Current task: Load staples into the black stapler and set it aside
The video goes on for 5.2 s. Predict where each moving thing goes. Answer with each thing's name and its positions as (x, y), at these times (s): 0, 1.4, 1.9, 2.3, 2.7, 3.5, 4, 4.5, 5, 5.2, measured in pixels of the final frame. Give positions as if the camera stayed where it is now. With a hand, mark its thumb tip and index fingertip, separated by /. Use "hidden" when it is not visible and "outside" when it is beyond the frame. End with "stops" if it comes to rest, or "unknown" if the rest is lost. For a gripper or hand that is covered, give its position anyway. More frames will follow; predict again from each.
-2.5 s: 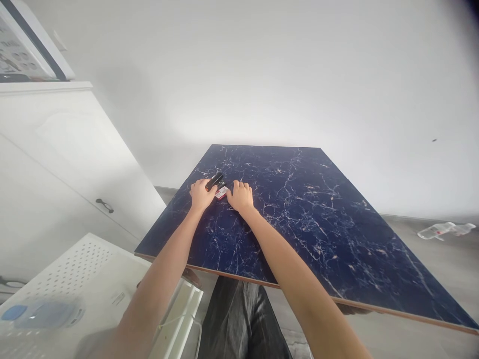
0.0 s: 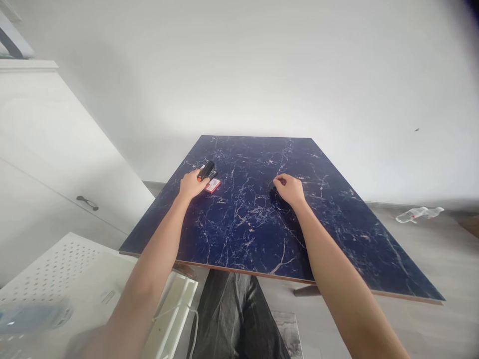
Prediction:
black stapler with orange button: (206, 171) (206, 175) (206, 175) (206, 175) (206, 175) (206, 175) (205, 173) (239, 182) (246, 188) (246, 188)
red and white staple box: (213, 185) (213, 185) (213, 185) (213, 185) (213, 185) (213, 185) (213, 185) (237, 198) (240, 203) (240, 202)
opened white staple box: (202, 168) (202, 168) (202, 168) (202, 168) (202, 168) (202, 168) (202, 168) (225, 174) (245, 180) (245, 179)
left hand: (208, 179)/(206, 173) (251, 188)/(253, 188) (253, 188)/(255, 187) (253, 188)/(255, 186) (253, 188)/(256, 186) (230, 169)/(231, 162) (206, 180)/(204, 171) (233, 191)/(239, 178) (239, 194)/(238, 178) (239, 194)/(237, 178)
right hand: (276, 180)/(274, 181) (254, 194)/(255, 189) (256, 192)/(255, 188) (256, 192)/(255, 187) (256, 192)/(255, 185) (256, 191)/(256, 189) (258, 191)/(257, 190) (263, 189)/(258, 184) (258, 192)/(254, 190) (258, 192)/(253, 190)

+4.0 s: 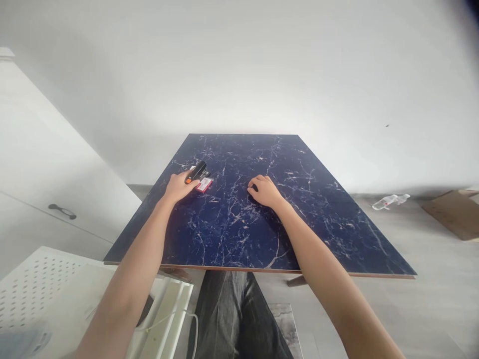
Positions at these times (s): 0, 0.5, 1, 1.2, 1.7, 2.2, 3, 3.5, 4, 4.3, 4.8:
black stapler with orange button: (196, 173) (231, 181) (239, 185) (239, 186) (240, 185) (233, 184) stops
red and white staple box: (204, 184) (231, 197) (234, 201) stops
opened white staple box: (192, 169) (216, 174) (238, 179) stops
strip of metal staples: hidden hidden hidden hidden hidden (245, 199) (245, 202) (246, 195) (258, 179) (252, 183) (248, 186)
left hand: (197, 180)/(195, 171) (226, 190)/(231, 176) (232, 192)/(230, 176) (232, 193)/(229, 177) (232, 193)/(231, 175) (227, 189)/(224, 186) (226, 188)/(222, 189) (225, 189)/(223, 187) (218, 184)/(220, 181) stops
right hand: (250, 188)/(249, 187) (255, 186)/(250, 182) (250, 190)/(246, 188) (251, 190)/(246, 188) (250, 190)/(247, 189) (266, 184)/(261, 184) (248, 207)/(247, 202) (252, 197)/(246, 195) (261, 180)/(256, 176) (256, 183)/(251, 182) (255, 181)/(249, 179)

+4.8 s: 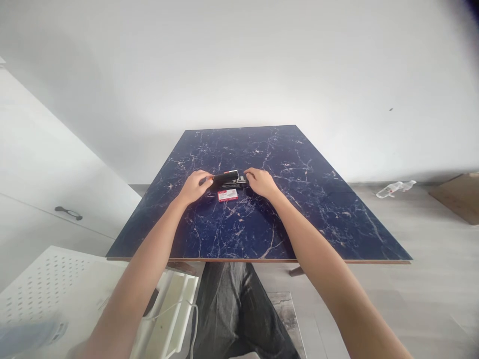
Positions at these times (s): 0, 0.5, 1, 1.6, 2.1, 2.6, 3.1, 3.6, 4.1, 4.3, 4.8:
right hand: (249, 175)/(244, 173) (254, 182)/(242, 179) (250, 180)/(248, 175) (255, 176)/(254, 175) (241, 183)/(244, 180) (242, 182)/(247, 179) (239, 188)/(242, 185) (239, 188)/(241, 182) (240, 188)/(241, 181) (250, 185)/(249, 182) (239, 196)/(236, 194)

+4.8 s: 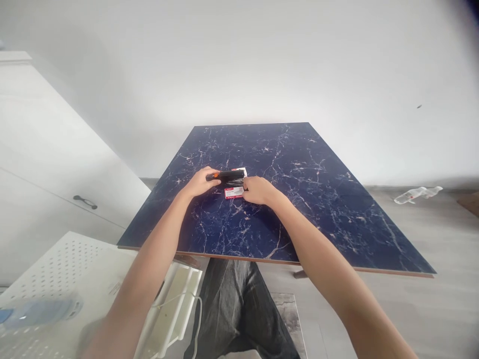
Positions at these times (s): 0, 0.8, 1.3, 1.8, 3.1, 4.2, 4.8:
black stapler with orange button: (229, 177) (242, 178) (246, 176) (246, 175) (243, 183) stops
red and white staple box: (234, 192) (246, 200) (252, 201) (253, 203) (232, 193) stops
red and white staple box: hidden (220, 174) (220, 174) (220, 174) (218, 181) (231, 186) (233, 186)
left hand: (220, 181)/(223, 174) (245, 189)/(245, 170) (255, 212)/(262, 197) (258, 212)/(267, 196) (222, 187)/(223, 176) (229, 176)/(234, 171) (231, 184)/(235, 173)
right hand: (245, 194)/(242, 192) (251, 186)/(254, 187) (251, 169)/(256, 176) (253, 169)/(259, 176) (246, 172)/(250, 182) stops

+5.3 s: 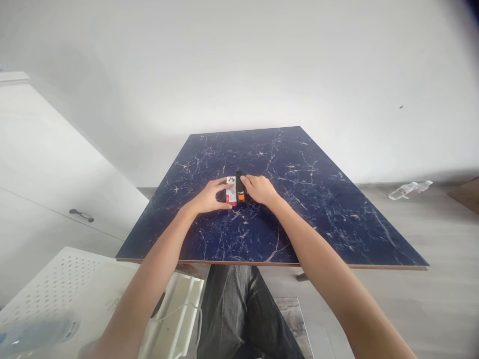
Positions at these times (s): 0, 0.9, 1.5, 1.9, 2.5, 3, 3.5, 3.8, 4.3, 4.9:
black stapler with orange button: (240, 186) (240, 188) (241, 187) (261, 171) (336, 158) (332, 166) stops
red and white staple box: (231, 199) (232, 200) (232, 200) (254, 189) (323, 172) (323, 179) stops
red and white staple box: (231, 191) (231, 192) (232, 192) (251, 183) (321, 167) (318, 174) stops
opened white staple box: (231, 181) (231, 181) (232, 181) (249, 173) (318, 161) (314, 165) stops
left hand: (233, 208)/(234, 185) (232, 208)/(235, 184) (235, 207)/(236, 185) (260, 195)/(257, 178) (330, 181)/(330, 166) (301, 181)/(299, 168) (222, 157)/(239, 162) (216, 158)/(219, 169) (215, 166)/(219, 175) (215, 166)/(224, 173)
right hand: (243, 178)/(244, 186) (242, 179)/(244, 185) (240, 179)/(246, 187) (259, 176)/(267, 174) (336, 158)/(340, 167) (349, 149)/(356, 144) (293, 148)/(291, 134) (227, 190)/(237, 199) (231, 197)/(230, 200) (228, 203)/(229, 205)

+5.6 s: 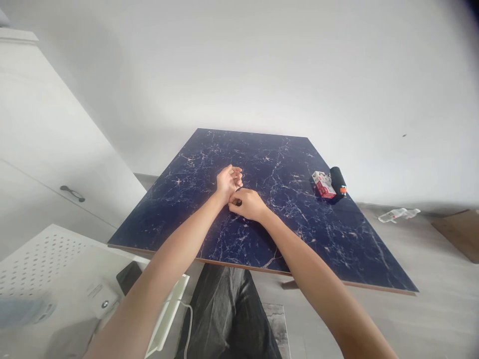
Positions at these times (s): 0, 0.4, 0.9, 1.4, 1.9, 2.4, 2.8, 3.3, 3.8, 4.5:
black stapler with orange button: (338, 182) (338, 182) (338, 182) (338, 182) (338, 182) (338, 182) (338, 182) (338, 182) (273, 178) (191, 173)
opened white staple box: (319, 177) (319, 177) (319, 177) (319, 177) (319, 177) (319, 177) (319, 177) (319, 177) (319, 177) (188, 169)
left hand: (232, 164)/(239, 171) (232, 165)/(239, 171) (231, 165)/(238, 171) (232, 164)/(240, 171) (233, 165)/(241, 171) (236, 165)/(242, 173) (236, 166)/(241, 172) (245, 173)/(247, 177) (256, 184)/(259, 189) (182, 165)/(188, 169)
right hand: (233, 205)/(232, 206) (234, 204)/(232, 206) (233, 202)/(235, 205) (232, 203)/(233, 204) (232, 204)/(234, 204) (231, 202)/(232, 205) (231, 202)/(232, 204) (277, 184)/(272, 185) unknown

